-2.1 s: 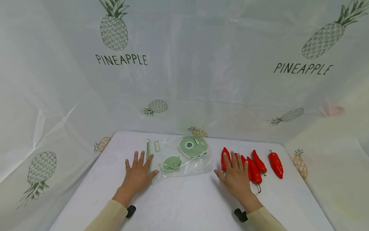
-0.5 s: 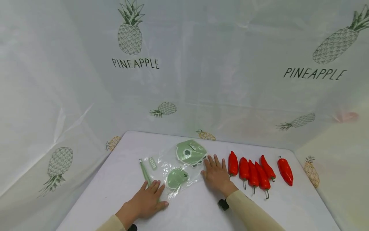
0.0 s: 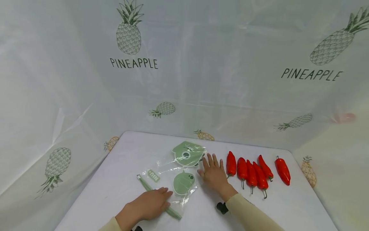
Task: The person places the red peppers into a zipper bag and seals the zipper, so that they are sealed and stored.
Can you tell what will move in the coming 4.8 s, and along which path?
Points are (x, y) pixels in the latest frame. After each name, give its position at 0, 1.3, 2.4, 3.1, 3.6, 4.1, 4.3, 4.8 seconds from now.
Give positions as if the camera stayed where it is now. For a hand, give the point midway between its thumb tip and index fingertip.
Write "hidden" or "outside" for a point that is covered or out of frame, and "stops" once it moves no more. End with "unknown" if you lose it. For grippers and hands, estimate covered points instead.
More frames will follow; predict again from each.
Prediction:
clear zipper bag with green dinosaur print: (176, 176) (179, 176) (177, 179) (172, 180) (166, 181) (165, 180) stops
left hand: (170, 201) (159, 201) (171, 174) (159, 187) (158, 194) (159, 191) (158, 191) (171, 181)
right hand: (202, 167) (197, 180) (195, 203) (199, 185) (194, 176) (196, 173) (200, 171) (220, 160)

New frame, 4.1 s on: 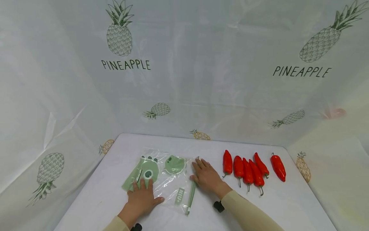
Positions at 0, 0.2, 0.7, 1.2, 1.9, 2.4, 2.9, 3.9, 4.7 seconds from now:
left hand: (156, 192) (155, 193) (167, 183) (190, 177) (194, 179) (191, 180) stops
right hand: (193, 173) (196, 171) (216, 159) (230, 155) (256, 153) (276, 153) (287, 158) (284, 165) (288, 163)

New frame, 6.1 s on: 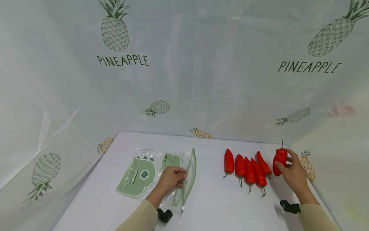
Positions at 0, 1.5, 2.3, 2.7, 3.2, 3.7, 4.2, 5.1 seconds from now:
clear zipper bag with green dinosaur print: (158, 178) (159, 176) (160, 176) (162, 176) (165, 173) (168, 178) stops
red pepper: (280, 162) (249, 165) (213, 172) (200, 173) (197, 180) (200, 175) (199, 170) (196, 170)
left hand: (187, 178) (186, 172) (188, 170) (191, 171) (191, 169) (195, 175) (195, 172) (191, 166)
right hand: (287, 158) (252, 159) (215, 168) (201, 167) (197, 172) (200, 167) (199, 164) (196, 163)

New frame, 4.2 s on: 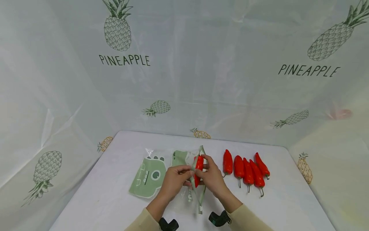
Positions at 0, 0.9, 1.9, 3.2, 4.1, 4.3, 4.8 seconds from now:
red pepper: (198, 171) (196, 170) (188, 175) (172, 182) stops
left hand: (195, 172) (191, 167) (188, 165) stops
right hand: (198, 165) (196, 163) (195, 162) (203, 159) (229, 158) (237, 157) (253, 157)

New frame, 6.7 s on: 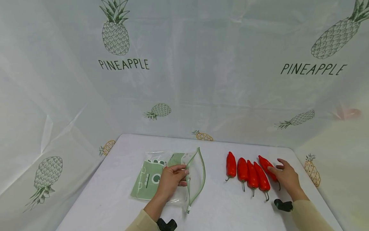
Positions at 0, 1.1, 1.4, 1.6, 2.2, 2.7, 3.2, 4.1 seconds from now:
red pepper: (268, 168) (277, 161) (277, 160) (276, 160) (274, 156) (265, 154) (254, 157) (239, 165)
right hand: (279, 166) (285, 161) (286, 159) (285, 159) (282, 155) (273, 152) (262, 155) (245, 161)

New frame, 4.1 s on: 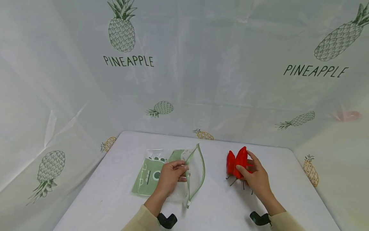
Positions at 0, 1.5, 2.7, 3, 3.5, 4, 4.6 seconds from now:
red pepper: (240, 163) (209, 164) (197, 171) (198, 170) (198, 168) (196, 168) (180, 180)
right hand: (246, 160) (212, 162) (197, 167) (198, 166) (197, 165) (196, 165) (195, 164)

